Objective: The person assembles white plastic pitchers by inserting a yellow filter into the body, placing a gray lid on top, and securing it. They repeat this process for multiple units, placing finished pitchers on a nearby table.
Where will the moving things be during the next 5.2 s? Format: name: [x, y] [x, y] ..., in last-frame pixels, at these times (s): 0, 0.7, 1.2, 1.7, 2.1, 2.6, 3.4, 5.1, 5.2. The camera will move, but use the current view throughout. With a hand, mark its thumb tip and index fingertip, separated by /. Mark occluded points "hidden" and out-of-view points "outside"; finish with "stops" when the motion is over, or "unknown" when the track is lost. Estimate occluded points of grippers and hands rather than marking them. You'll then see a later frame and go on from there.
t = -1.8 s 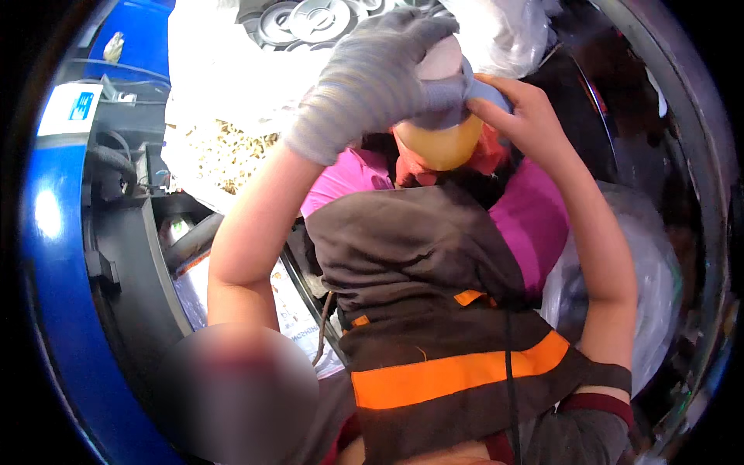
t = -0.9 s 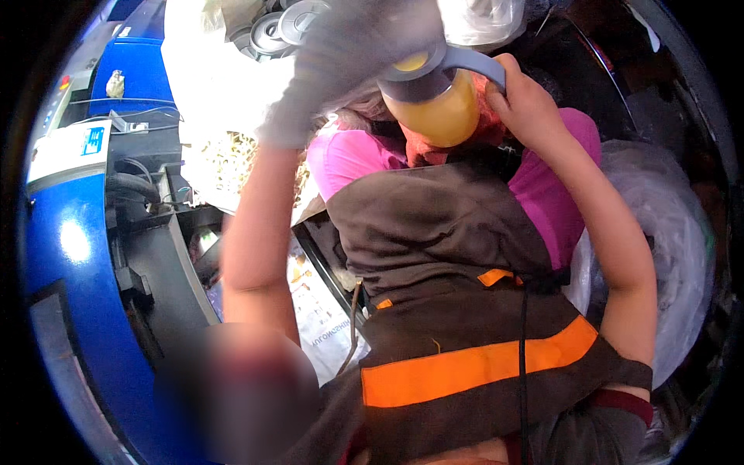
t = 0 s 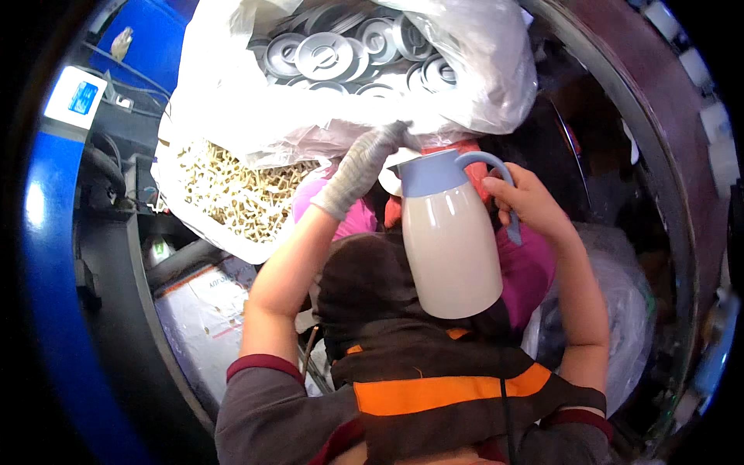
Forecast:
cream pitcher with blue-gray spout and handle: [449, 242] [408, 229] [406, 166] [409, 155] [403, 152] [402, 157] [437, 216] hidden hidden
gray round base cap: hidden [428, 34] [464, 7] [485, 149] [486, 141] [496, 162] [474, 305] hidden hidden
left hand: [404, 133]/[416, 144] [405, 172]/[406, 169] [328, 132]/[346, 132] [333, 128]/[352, 123] [320, 131]/[336, 121] [303, 133]/[318, 124] [333, 133]/[366, 122] [527, 378]/[537, 371] [523, 361]/[533, 354]
right hand: [487, 180]/[488, 187] [419, 32]/[435, 21] [462, 7]/[442, 2] [481, 185]/[497, 115] [476, 161]/[489, 115] [487, 181]/[495, 137] [472, 193]/[461, 188] [542, 337]/[541, 335] [538, 350]/[539, 348]

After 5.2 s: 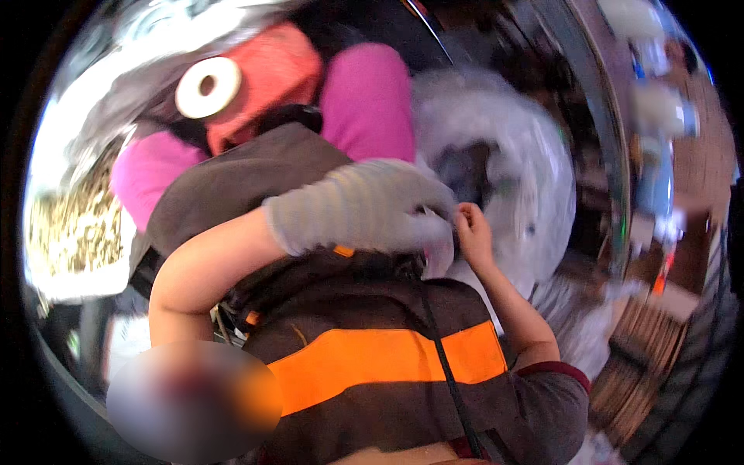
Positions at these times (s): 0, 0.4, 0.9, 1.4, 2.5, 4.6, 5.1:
translucent plastic bag of pitcher tops: [488, 180] [488, 180] [483, 192] [487, 147] [477, 125] [482, 136] [482, 136]
small cream plastic sprue: hidden hidden hidden hidden hidden [241, 172] [237, 211]
left hand: [443, 240]/[452, 226] [416, 223]/[418, 220] [424, 219]/[421, 214] [441, 258]/[459, 244] [220, 188]/[211, 165] [212, 199]/[217, 186] [270, 264]/[253, 232]
right hand: [449, 216]/[449, 214] [449, 260]/[466, 257] [503, 251]/[508, 253] [582, 110]/[579, 125] [487, 141]/[488, 137] [273, 190]/[237, 153] [309, 218]/[284, 187]

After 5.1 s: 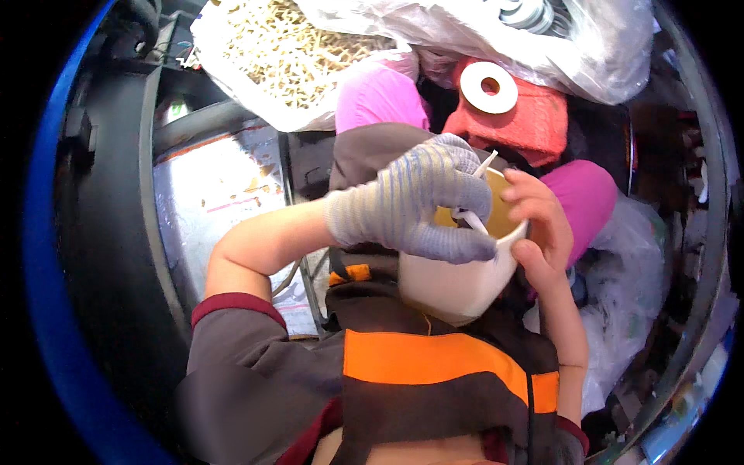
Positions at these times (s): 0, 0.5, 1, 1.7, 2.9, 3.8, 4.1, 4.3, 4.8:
white round spool-shaped tool: [488, 87] [488, 87] [488, 87] [488, 87] [488, 87] [466, 6] [613, 68] [606, 72] [562, 68]
cream pitcher body: [456, 262] [461, 234] [465, 236] [470, 248] [470, 263] [555, 129] [546, 123] [538, 122] [535, 121]
blue-gray pitcher top with spout and handle: hidden hidden [561, 276] [537, 154] [513, 189] [589, 95] [571, 97] [561, 92] [552, 69]
left hand: [459, 244]/[471, 214] [379, 53]/[378, 43] [480, 157]/[496, 167] [484, 104]/[515, 157] [497, 194]/[509, 179] [498, 21]/outside [605, 86]/[618, 32] [596, 94]/[614, 45] unknown
right hand: [510, 244]/[511, 210] [515, 210]/[524, 193] [560, 294]/[566, 298] [594, 194]/[577, 190] [556, 205]/[547, 196] [617, 146]/[615, 129] [590, 114]/[593, 96] [585, 141]/[597, 130] [585, 137]/[598, 133]

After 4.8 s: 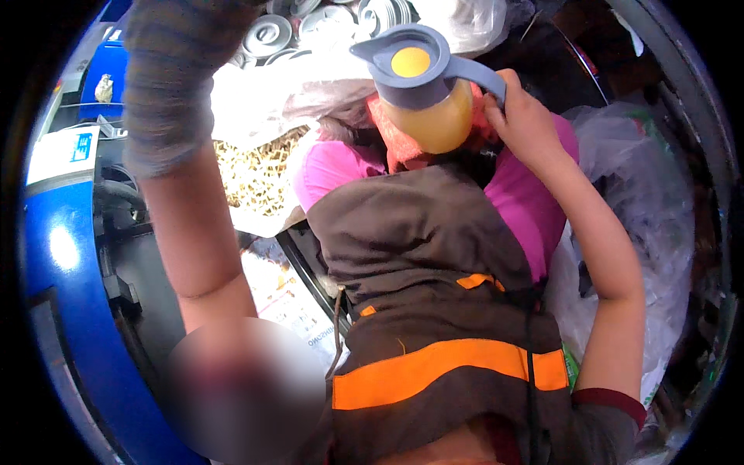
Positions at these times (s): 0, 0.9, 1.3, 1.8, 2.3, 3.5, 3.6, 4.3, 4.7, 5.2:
white round spool-shaped tool: [393, 78] [375, 120] [375, 113] stops
cream pitcher body: [430, 120] [440, 177] [417, 175] [400, 148] [372, 70] [377, 106] [388, 116] [490, 38] hidden hidden
blue-gray pitcher top with spout and handle: [410, 65] [392, 106] [372, 122] [358, 106] [292, 105] [276, 113] [284, 112] hidden hidden hidden
gray round base cap: hidden hidden hidden [309, 17] [477, 28] [487, 107] [499, 133] [449, 175] [659, 41] hidden
right hand: [483, 97]/[495, 82] [456, 89]/[464, 97] [355, 50]/[354, 45] [317, 17]/[315, 4] [460, 40]/outside [471, 137]/[479, 69] [485, 105]/[483, 104] [682, 56]/[601, 29] unknown

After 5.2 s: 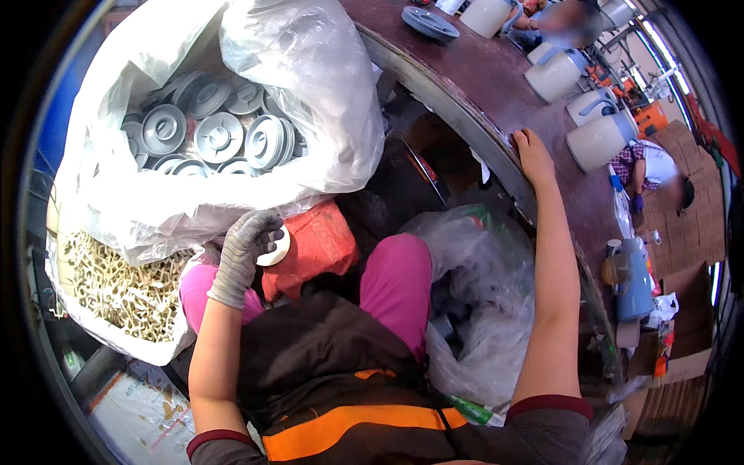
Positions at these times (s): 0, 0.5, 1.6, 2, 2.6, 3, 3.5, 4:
cream pitcher body: hidden [118, 426] [104, 385] [165, 394] [297, 322] [292, 327] [321, 401] [327, 371]
small cream plastic sprue: hidden hidden hidden hidden [310, 235] [287, 283] [284, 359] hidden
left hand: [262, 217]/[272, 217] [268, 218]/[277, 219] [120, 414]/[114, 408] [136, 367]/[125, 346] [188, 323]/[196, 303] [287, 347]/[259, 309] [308, 375]/[287, 374] [105, 292]/[93, 284]

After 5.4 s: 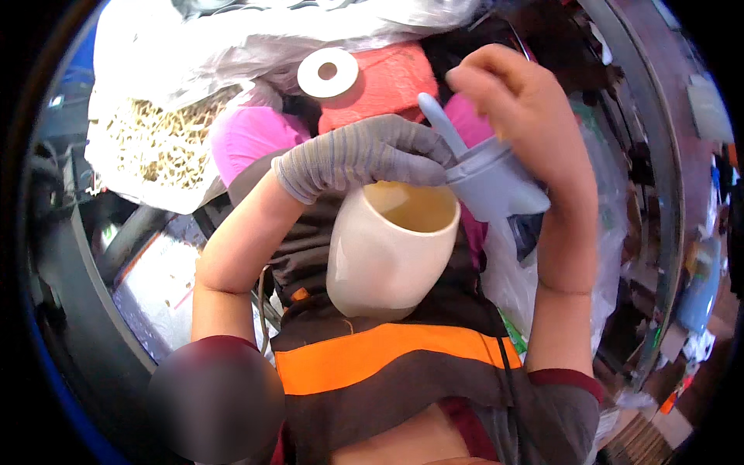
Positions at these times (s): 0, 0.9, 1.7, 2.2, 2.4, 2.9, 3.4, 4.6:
white round spool-shaped tool: [328, 72] [328, 72] [328, 72] [328, 72] [328, 72] [328, 72] [346, 69] outside
cream pitcher body: [389, 248] [349, 239] [378, 232] [370, 236] [367, 241] [375, 255] [412, 171] [369, 83]
blue-gray pitcher top with spout and handle: [494, 180] [425, 84] [377, 122] [377, 132] [374, 141] [379, 162] [485, 83] [355, 34]
left hand: [437, 184]/[452, 174] [326, 162]/[353, 144] [308, 113]/[365, 120] [290, 124]/[368, 130] [298, 132]/[366, 131] [353, 175]/[383, 153] [356, 85]/[343, 46] unknown
right hand: [479, 79]/[472, 78] [488, 94]/[475, 78] [434, 111]/[418, 113] [427, 120]/[416, 119] [422, 126]/[413, 123] [432, 146]/[426, 163] [548, 99]/[543, 127] [424, 80]/[438, 65]

